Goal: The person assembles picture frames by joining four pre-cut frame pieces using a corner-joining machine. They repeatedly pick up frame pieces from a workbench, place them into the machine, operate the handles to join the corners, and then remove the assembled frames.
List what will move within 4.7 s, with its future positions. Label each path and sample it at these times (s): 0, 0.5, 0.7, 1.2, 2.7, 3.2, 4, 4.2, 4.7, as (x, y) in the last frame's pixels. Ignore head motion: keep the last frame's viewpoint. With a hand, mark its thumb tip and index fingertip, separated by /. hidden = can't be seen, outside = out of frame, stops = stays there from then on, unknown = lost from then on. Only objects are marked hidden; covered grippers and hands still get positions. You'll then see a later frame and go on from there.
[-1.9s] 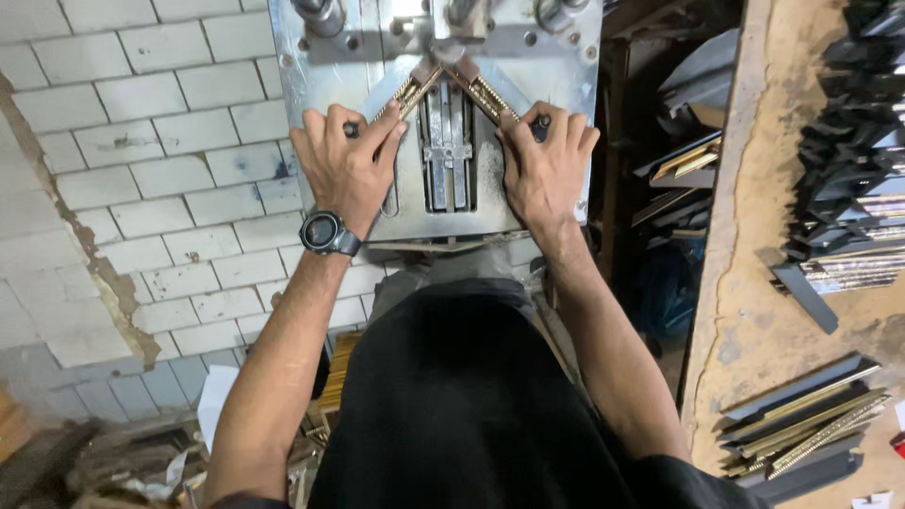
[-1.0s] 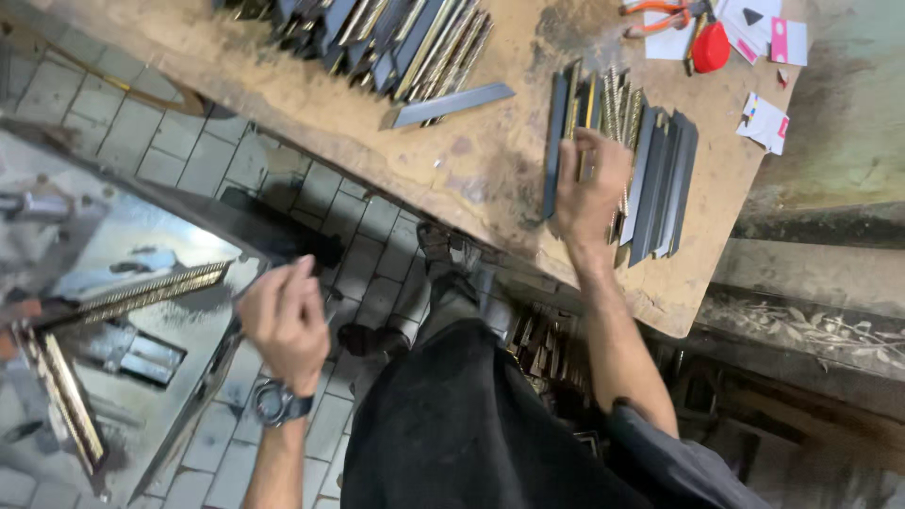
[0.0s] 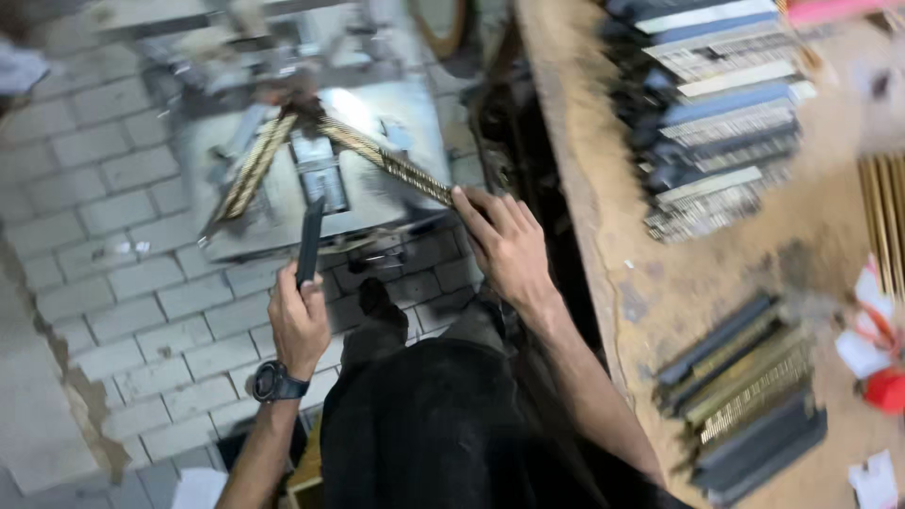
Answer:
short gold frame piece: (252, 170) (252, 170) (252, 170) (252, 170) hidden (278, 116) (286, 101) (282, 103) (270, 107)
long gold frame piece: (371, 148) (371, 148) (371, 148) (371, 148) (361, 210) (295, 227) (299, 210) (295, 215) (287, 214)
short gold frame piece: (310, 247) (275, 125) (281, 108) (294, 119) (318, 121) (386, 208) (382, 198) stops
long gold frame piece: (403, 171) (385, 154) (377, 126) (374, 122) (402, 136) (382, 111) (380, 106) (380, 108) (379, 116)
left hand: (310, 280)/(306, 269) (266, 163)/(255, 145) (282, 142)/(270, 126) (298, 145)/(289, 126) (330, 201)/(341, 187) (287, 147)/(274, 137) (308, 129)/(273, 91) (308, 133)/(266, 96) (287, 125)/(239, 94)
right hand: (482, 229)/(464, 191) (404, 171)/(380, 144) (393, 143)/(381, 119) (381, 134)/(370, 114) (378, 161)/(349, 120) (387, 129)/(392, 115) (373, 115)/(376, 99) (371, 119)/(373, 103) (366, 113)/(371, 96)

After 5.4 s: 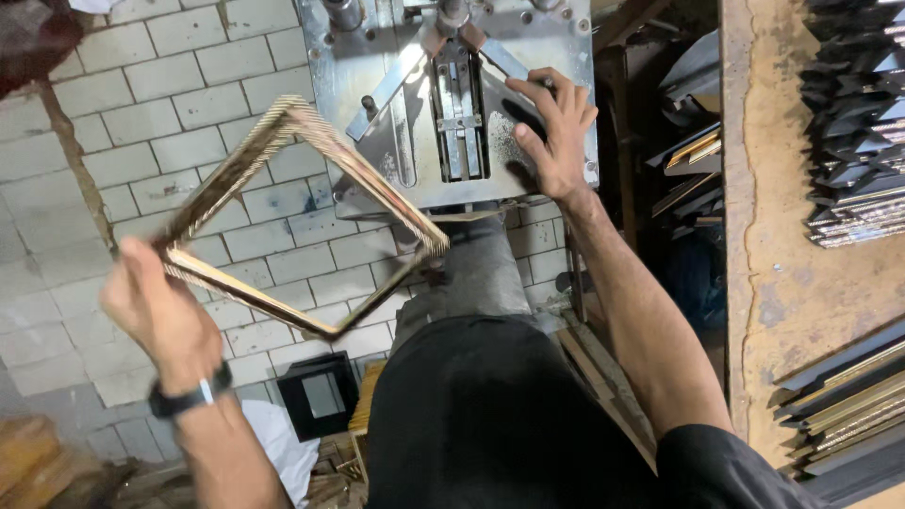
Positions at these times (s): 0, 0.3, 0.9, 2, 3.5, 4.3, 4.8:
short gold frame piece: (254, 297) (472, 248) (493, 218) (481, 202) hidden hidden hidden
long gold frame piece: (226, 177) (488, 148) (491, 95) (488, 76) hidden hidden hidden
short gold frame piece: (368, 177) (359, 171) (409, 99) (409, 74) hidden hidden hidden
long gold frame piece: (389, 290) (369, 252) (402, 235) (403, 214) hidden hidden hidden
long gold frame piece: hidden hidden hidden hidden hidden outside (836, 190)
left hand: (154, 223)/(198, 227) (452, 83)/(443, 92) (412, 112)/(405, 92) (393, 105)/(352, 69) outside outside (797, 215)/(849, 187)
right hand: (517, 134)/(520, 86) (507, 160)/(510, 86) (506, 121)/(511, 101) (499, 104)/(502, 80) outside (886, 478)/outside outside

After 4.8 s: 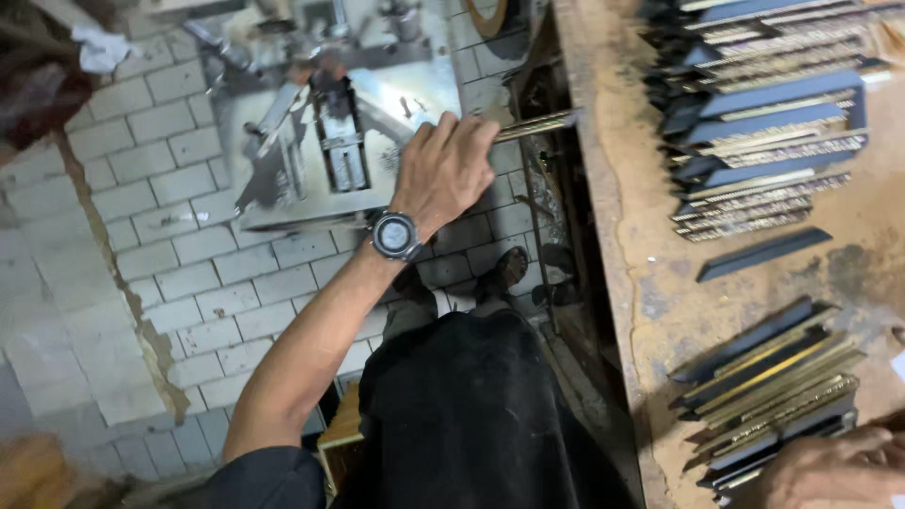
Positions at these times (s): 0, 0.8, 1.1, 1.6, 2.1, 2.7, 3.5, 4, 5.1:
short gold frame piece: hidden (276, 85) (284, 91) (283, 85) (280, 99) (296, 109) (310, 177) stops
long gold frame piece: (509, 131) (344, 102) (348, 85) (352, 82) (335, 91) (348, 102) (381, 167) stops
short gold frame piece: hidden hidden hidden hidden hidden hidden hidden outside (267, 140)
long gold frame piece: (764, 254) (764, 254) (764, 254) (764, 254) (764, 254) (764, 254) (764, 254) (725, 181) (379, 160)
left hand: (477, 156)/(482, 126) (282, 105)/(271, 89) (291, 112)/(278, 93) (285, 111)/(276, 91) (280, 100)/(271, 85) (295, 127)/(287, 118) (684, 237)/(690, 221) (696, 211)/(690, 206) (307, 169)/(300, 151)
right hand: (833, 423)/(850, 425) (372, 134)/(363, 108) (376, 109)/(361, 84) (375, 105)/(364, 83) (355, 100)/(349, 80) (365, 120)/(354, 98) (893, 374)/outside outside (426, 200)/(403, 169)

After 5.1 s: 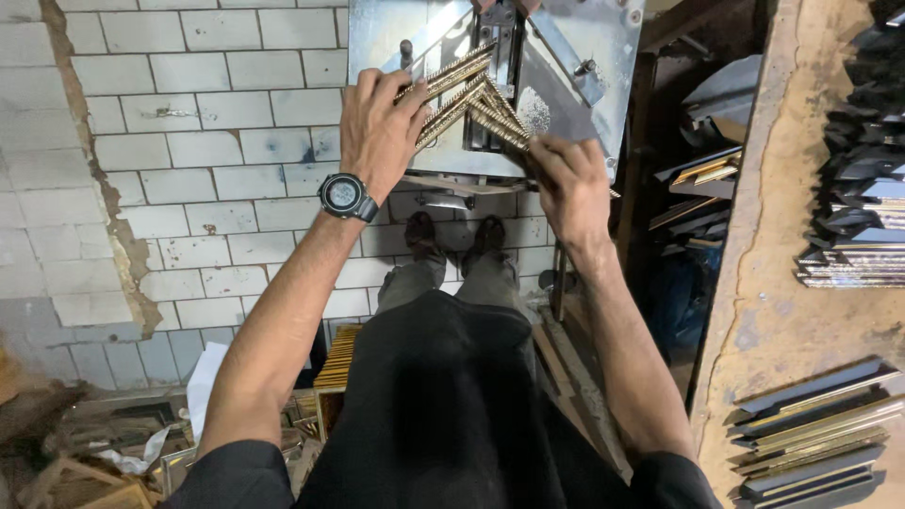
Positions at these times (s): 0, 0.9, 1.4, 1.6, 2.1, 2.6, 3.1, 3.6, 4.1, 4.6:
short gold frame piece: (441, 120) (441, 120) (441, 120) (441, 120) (441, 135) (439, 267) (430, 272) (458, 421) (456, 412) (461, 400)
long gold frame piece: (506, 127) (506, 127) (506, 127) (506, 127) (509, 153) (532, 286) (526, 288) (391, 299) (396, 293) (394, 285)
short gold frame piece: (445, 78) (465, 42) (457, 39) (446, 60) (404, 95) stops
long gold frame piece: (520, 127) (531, 50) (528, 35) (523, 54) (550, 177) stops
left hand: (420, 109)/(418, 86) (442, 93)/(442, 70) (439, 90)/(444, 64) (440, 90)/(438, 64) (439, 166)/(422, 133) (411, 287)/(383, 263) (406, 299)/(376, 272) (406, 324)/(414, 323) (409, 316)/(421, 317) (405, 309)/(421, 301)
right hand: (541, 182)/(535, 143) (540, 102)/(537, 80) (541, 105)/(538, 77) (539, 105)/(546, 79) (521, 199)/(536, 168) (559, 309)/(580, 289) (562, 318)/(581, 298) (529, 386)/(530, 415) (519, 379)/(526, 413) (514, 375)/(524, 400)

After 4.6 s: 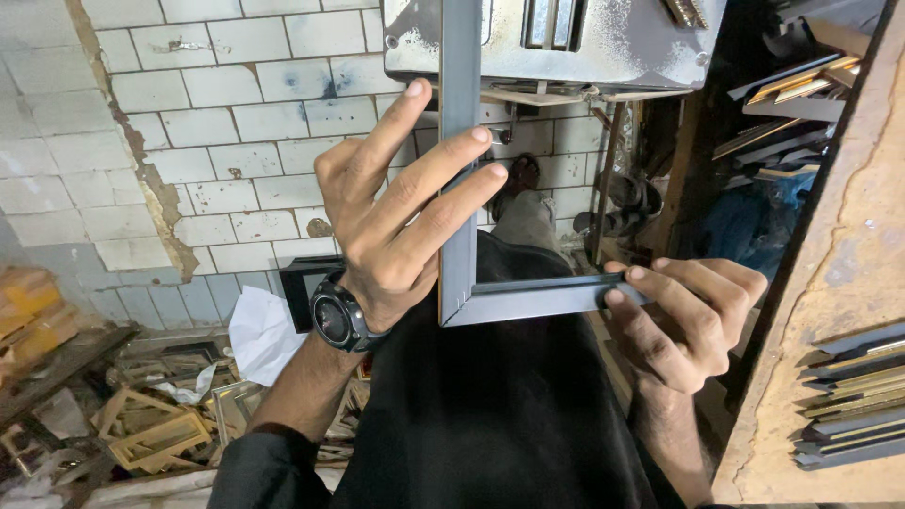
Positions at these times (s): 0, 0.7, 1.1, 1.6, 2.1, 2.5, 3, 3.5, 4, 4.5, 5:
short gold frame piece: (537, 300) (509, 140) (486, 36) (480, 27) (480, 27) (480, 27) (480, 27) (480, 27) (480, 27) (437, 73) (497, 195)
long gold frame piece: (458, 163) (601, 166) (591, 21) (596, 18) (596, 18) (596, 18) (596, 18) (596, 18) (596, 18) (580, 113) (456, 246)
short gold frame piece: outside outside outside outside outside outside outside outside outside outside (820, 108)
long gold frame piece: (684, 13) (684, 13) (684, 13) outside outside outside outside outside outside outside outside
left hand: (478, 184)/(499, 172) (491, 180)/(500, 111) outside outside outside outside outside outside outside (549, 71)/(570, 39) (489, 161)/(434, 179)
right hand: (596, 276)/(614, 300) (620, 220)/(649, 184) (612, 55)/(624, 15) outside outside outside outside outside outside (657, 22)/outside (794, 191)/(716, 181)

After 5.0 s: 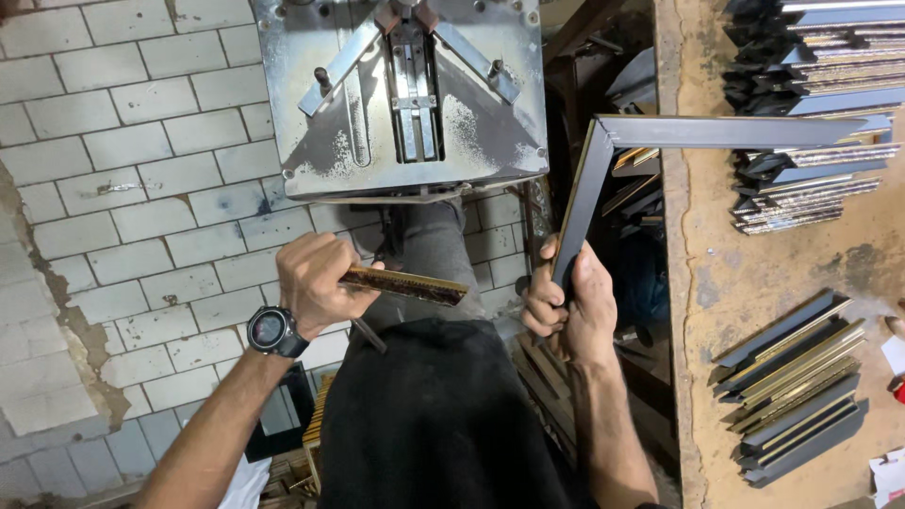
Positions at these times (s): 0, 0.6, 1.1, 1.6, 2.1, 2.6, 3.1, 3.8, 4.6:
short gold frame piece: (400, 284) (535, 261) (502, 235) (376, 79) (379, 77) (375, 76) (375, 70) (378, 132) hidden
long gold frame piece: (368, 334) (424, 390) (403, 372) (373, 221) (382, 206) (378, 207) (376, 208) (373, 229) hidden
short gold frame piece: (583, 201) (527, 174) (531, 221) (475, 220) (462, 183) (460, 182) (459, 180) (471, 224) hidden
long gold frame piece: (735, 131) (675, 135) (710, 181) (469, 84) (453, 60) (446, 60) (451, 53) (469, 113) hidden
left hand: (384, 260)/(341, 281) (479, 280)/(480, 255) (455, 246)/(457, 233) (367, 113)/(366, 82) (374, 102)/(368, 76) (372, 98)/(365, 77) (380, 94)/(375, 79) (387, 196)/(319, 206) (249, 157)/(255, 165)
right hand: (595, 254)/(550, 252) (522, 221)/(493, 205) (619, 128)/(669, 121) (479, 118)/(487, 76) (461, 89)/(463, 69) (449, 85)/(460, 66) (452, 77)/(468, 68) (479, 115)/(484, 85) (510, 189)/(498, 143)

